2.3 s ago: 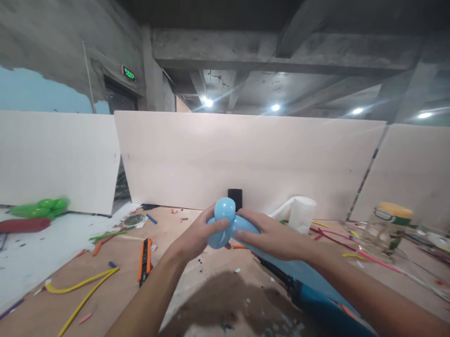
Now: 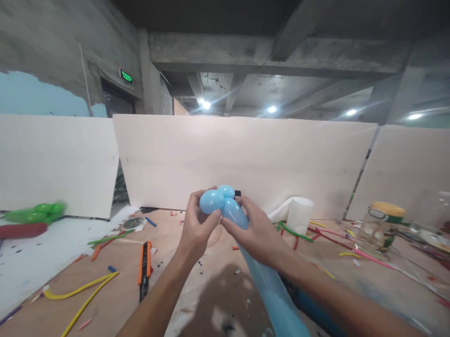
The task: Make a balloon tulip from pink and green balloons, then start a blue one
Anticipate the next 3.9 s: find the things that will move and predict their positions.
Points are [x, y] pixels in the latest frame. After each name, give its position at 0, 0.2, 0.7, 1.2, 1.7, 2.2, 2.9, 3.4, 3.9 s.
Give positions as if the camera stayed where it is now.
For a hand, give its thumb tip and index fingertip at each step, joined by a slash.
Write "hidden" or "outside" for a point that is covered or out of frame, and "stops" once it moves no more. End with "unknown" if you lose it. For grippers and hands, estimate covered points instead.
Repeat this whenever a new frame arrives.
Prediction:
light blue twisting balloon: [235, 213] [238, 213] [234, 222] [230, 231] [248, 229] [252, 230] [252, 233] [259, 230] [237, 242]
left hand: [221, 206]/[214, 194] [229, 206]/[221, 201] [229, 205]/[228, 203] [227, 213]/[225, 223] [233, 223]/[232, 225] [231, 215]/[228, 208] [238, 232]/[243, 222] [248, 233]/[245, 233] [249, 235]/[251, 236]
right hand: [225, 217]/[229, 208] [239, 217]/[239, 203] [243, 224]/[236, 218] [233, 240]/[233, 227] [250, 239]/[247, 225] [251, 242]/[249, 223] [255, 246]/[254, 236] [260, 239]/[261, 241] [249, 233]/[246, 225]

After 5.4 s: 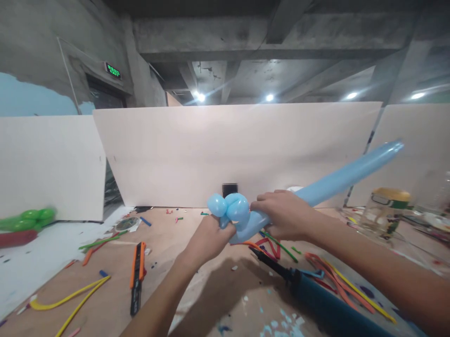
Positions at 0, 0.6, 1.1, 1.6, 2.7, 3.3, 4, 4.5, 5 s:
light blue twisting balloon: [252, 223] [253, 236] [246, 237] [245, 239] [284, 225] [245, 250] [249, 252] [285, 226] [288, 227]
left hand: [231, 226]/[227, 232] [246, 261]/[258, 246] [251, 261]/[251, 261] [253, 251]/[253, 249] unknown
right hand: [273, 225]/[257, 219] [264, 234]/[260, 228] [264, 256]/[258, 243] [263, 251]/[262, 250] [244, 255]/[233, 248] [245, 265]/[235, 217] [253, 254]/[245, 233] [250, 265]/[247, 252] [253, 263]/[235, 252]

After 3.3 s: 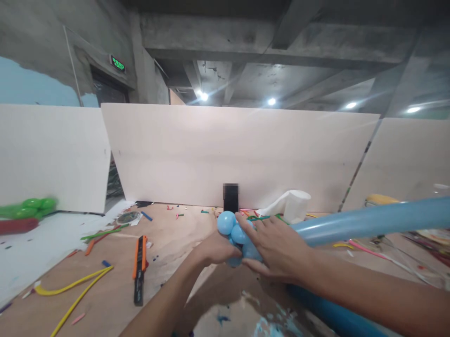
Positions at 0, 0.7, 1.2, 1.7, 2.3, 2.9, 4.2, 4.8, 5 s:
light blue twisting balloon: [246, 245] [250, 248] [285, 225] [288, 226] [285, 227] [248, 226] [249, 225] [246, 225] [242, 221]
left hand: [237, 256]/[239, 253] [241, 249]/[245, 247] [240, 265]/[246, 260] [242, 279]/[245, 278] [242, 271]/[249, 249] [251, 243]/[244, 220] [236, 218]/[229, 204] [238, 229]/[240, 215] [241, 234]/[240, 216]
right hand: [246, 259]/[238, 215] [254, 250]/[247, 230] [250, 260]/[247, 248] [253, 258]/[237, 247] [255, 278]/[245, 252] [254, 242]/[242, 216] [246, 228]/[256, 218] [252, 238]/[252, 234] [249, 236]/[250, 234]

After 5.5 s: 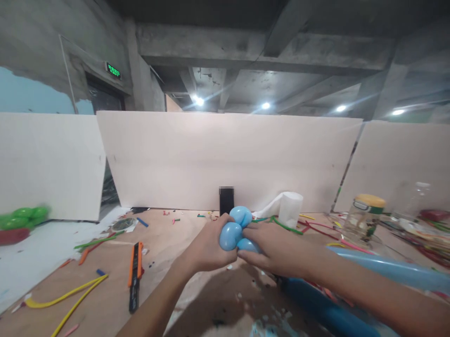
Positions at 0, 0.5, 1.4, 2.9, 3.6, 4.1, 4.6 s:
light blue twisting balloon: [236, 234] [243, 235] [237, 230] [239, 236] [243, 233] [238, 244] [247, 256]
left hand: [237, 251]/[239, 231] [230, 241]/[232, 226] [230, 236]/[225, 221] [232, 229]/[234, 213] [232, 237]/[234, 214] [233, 252]/[237, 222] [227, 240]/[231, 208]
right hand: [243, 252]/[246, 250] [244, 242]/[246, 232] [242, 234]/[239, 237] [239, 240]/[237, 234] [245, 235]/[237, 232] [245, 244]/[243, 249] [240, 239]/[242, 250]

